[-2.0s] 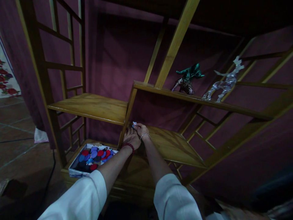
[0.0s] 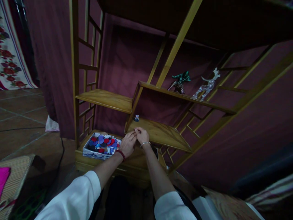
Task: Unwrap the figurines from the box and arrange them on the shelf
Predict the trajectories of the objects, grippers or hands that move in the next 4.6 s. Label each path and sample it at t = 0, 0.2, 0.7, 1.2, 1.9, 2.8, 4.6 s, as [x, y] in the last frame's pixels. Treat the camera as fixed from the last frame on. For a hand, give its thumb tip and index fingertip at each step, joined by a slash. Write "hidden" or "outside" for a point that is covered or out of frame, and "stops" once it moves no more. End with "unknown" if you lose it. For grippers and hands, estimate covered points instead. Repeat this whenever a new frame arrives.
left hand: [135, 141]/[139, 136] [132, 145]/[137, 139] [121, 149]/[123, 144] [106, 151]/[109, 147] unknown
right hand: [136, 130]/[134, 129] [133, 132]/[131, 131] [118, 141]/[114, 140] [114, 147]/[110, 144] [112, 149]/[109, 147] [113, 147]/[110, 145] [111, 147]/[112, 145]

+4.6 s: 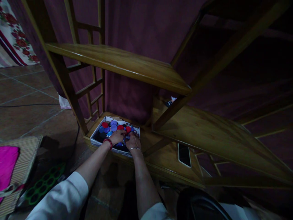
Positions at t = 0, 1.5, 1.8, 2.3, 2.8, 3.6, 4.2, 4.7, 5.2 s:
left hand: [123, 135]/[127, 133] [112, 138]/[114, 137] [108, 131]/[111, 130] [118, 138]/[122, 136] [127, 146]/[130, 146] [118, 137]/[119, 135] unknown
right hand: [126, 139]/[128, 136] [128, 139]/[126, 135] [128, 139]/[128, 134] [133, 135]/[131, 133] [133, 135]/[132, 134] [130, 135]/[127, 136] [130, 133]/[129, 131] [127, 135]/[125, 134] [124, 137]/[122, 136]

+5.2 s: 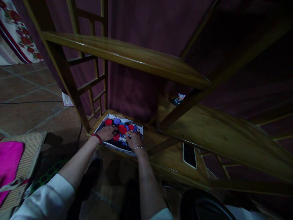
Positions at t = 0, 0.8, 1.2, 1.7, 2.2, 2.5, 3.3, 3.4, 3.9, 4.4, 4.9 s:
small black-and-white figurine: [129, 136] [128, 136] [129, 136] [130, 137] [131, 137] [130, 137] [130, 137] [130, 137] [130, 137] [133, 134] [133, 132]
left hand: [115, 132]/[118, 130] [112, 130]/[116, 128] [121, 140]/[124, 138] [122, 139]/[125, 137] [121, 134]/[124, 128] [117, 130]/[121, 125] [110, 140]/[111, 138] [110, 141]/[112, 138] [119, 140]/[117, 136] [124, 133]/[129, 128] [123, 134]/[127, 127]
right hand: [127, 136]/[125, 135] [127, 137]/[125, 134] [127, 137]/[125, 134] [127, 137]/[126, 135] [128, 136]/[127, 134] [128, 137]/[127, 135] [127, 138]/[126, 136] [127, 138]/[126, 136] [127, 139]/[126, 136] [130, 135]/[129, 132] [131, 133]/[129, 130]

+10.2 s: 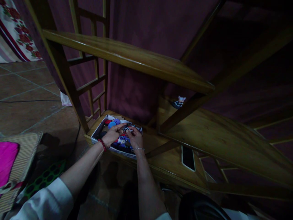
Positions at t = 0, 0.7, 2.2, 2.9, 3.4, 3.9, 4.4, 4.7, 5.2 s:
left hand: [126, 133]/[128, 125] [124, 134]/[128, 125] [120, 125]/[123, 125] [122, 127]/[125, 127] [121, 127]/[123, 127] [121, 127]/[124, 126] [121, 128]/[124, 127] stops

